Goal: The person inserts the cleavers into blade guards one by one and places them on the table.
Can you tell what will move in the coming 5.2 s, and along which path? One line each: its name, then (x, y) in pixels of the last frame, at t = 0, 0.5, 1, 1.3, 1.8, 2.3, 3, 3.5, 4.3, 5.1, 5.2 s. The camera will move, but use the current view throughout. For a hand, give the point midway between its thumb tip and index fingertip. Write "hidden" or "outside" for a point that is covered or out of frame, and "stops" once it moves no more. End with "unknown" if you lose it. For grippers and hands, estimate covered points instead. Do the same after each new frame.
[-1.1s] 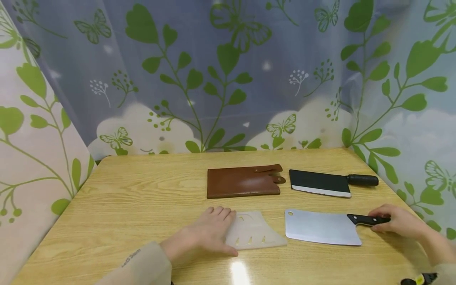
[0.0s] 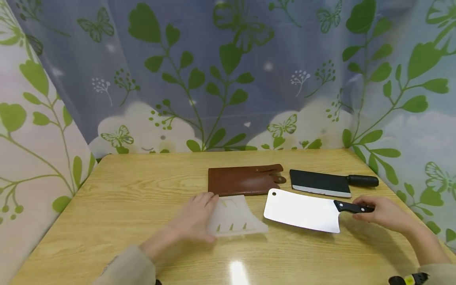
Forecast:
silver cleaver with black riveted handle: (311, 212) (296, 197) (292, 196) (291, 196) (289, 194) (287, 193) (287, 189) (285, 200) (282, 216) (278, 220) (276, 220)
translucent white plastic blade guard: (227, 217) (223, 213) (224, 212) (224, 212) (223, 208) (222, 205) (222, 201) (217, 201) (217, 211) (222, 217) (221, 216)
left hand: (219, 212) (215, 209) (215, 208) (215, 208) (215, 205) (215, 202) (217, 198) (212, 198) (210, 204) (216, 210) (216, 209)
right hand: (345, 208) (331, 197) (328, 195) (327, 196) (321, 196) (320, 194) (320, 193) (317, 198) (312, 204) (308, 207) (306, 207)

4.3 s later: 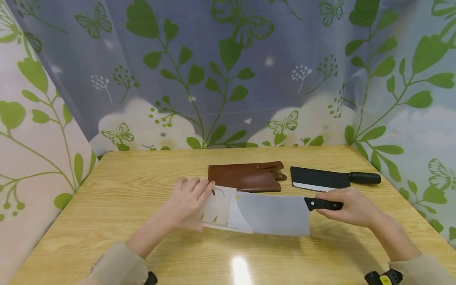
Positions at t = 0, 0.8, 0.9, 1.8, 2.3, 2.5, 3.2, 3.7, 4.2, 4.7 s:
silver cleaver with black riveted handle: (281, 214) (278, 218) (275, 217) (264, 222) (260, 225) (250, 221) (243, 214) (244, 211) (250, 209) (273, 210)
translucent white plastic blade guard: (217, 208) (221, 215) (220, 213) (211, 216) (224, 224) (231, 222) (237, 213) (239, 211) (244, 209) (266, 210)
left hand: (210, 201) (215, 207) (215, 206) (208, 211) (217, 215) (226, 214) (232, 207) (235, 204) (242, 203) (246, 205)
right hand: (312, 202) (308, 205) (306, 205) (301, 211) (298, 213) (288, 211) (280, 205) (281, 202) (290, 200) (312, 200)

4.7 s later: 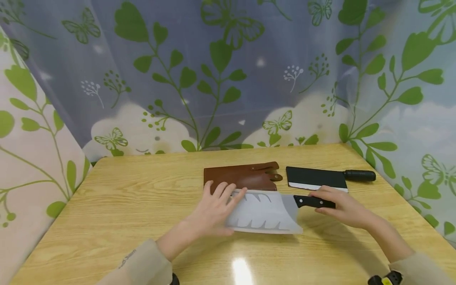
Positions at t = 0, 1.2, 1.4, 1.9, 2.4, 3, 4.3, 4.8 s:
silver cleaver with black riveted handle: (269, 211) (278, 224) stops
translucent white plastic blade guard: (261, 211) (270, 225) (270, 225) (268, 229) stops
black-bladed cleaver: (324, 178) (324, 178) (324, 178) (324, 178) (325, 179) (325, 182) (325, 187) (327, 185)
brown leather blade sheath: (241, 177) (241, 177) (241, 177) (241, 177) (240, 180) (239, 181) (235, 180) (218, 181)
left hand: (241, 207) (253, 221) (252, 219) (229, 186) (225, 178) (224, 181) (220, 181) (204, 180)
right hand: (307, 200) (311, 208) (311, 207) (338, 183) (348, 172) (345, 177) (348, 191) (350, 186)

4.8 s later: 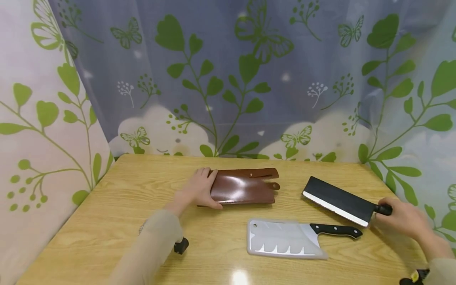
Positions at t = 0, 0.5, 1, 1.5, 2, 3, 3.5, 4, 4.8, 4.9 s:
black-bladed cleaver: (346, 203) (329, 199) (311, 204) (305, 206) (298, 210) (298, 212) (298, 214) (296, 212) (296, 208) (297, 207)
brown leather blade sheath: (237, 187) (230, 189) (228, 193) (224, 199) (235, 202) (243, 207) (245, 213) (244, 210) (244, 204) (246, 205)
left hand: (220, 185) (209, 186) (204, 190) (200, 195) (210, 197) (216, 202) (222, 208) (220, 207) (219, 203) (220, 204)
right hand: (369, 206) (353, 199) (336, 198) (328, 199) (318, 199) (306, 200) (303, 202) (302, 200) stops

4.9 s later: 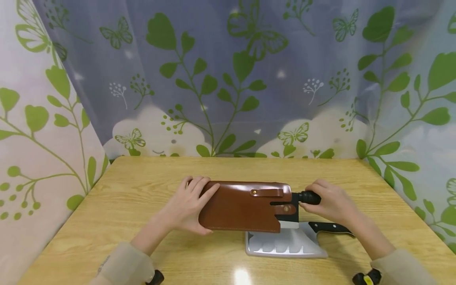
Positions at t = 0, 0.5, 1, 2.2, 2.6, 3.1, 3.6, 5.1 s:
black-bladed cleaver: (295, 207) (301, 197) (301, 197) (310, 197) (312, 200) (315, 199) (320, 197) (335, 186)
brown leather blade sheath: (243, 206) (246, 207) (244, 210) (254, 212) (257, 214) (258, 213) (263, 211) (289, 197)
left hand: (216, 205) (219, 206) (218, 209) (227, 210) (229, 211) (231, 210) (236, 209) (270, 193)
right hand: (300, 196) (299, 195) (300, 196) (295, 196) (300, 200) (304, 199) (306, 197) (324, 185)

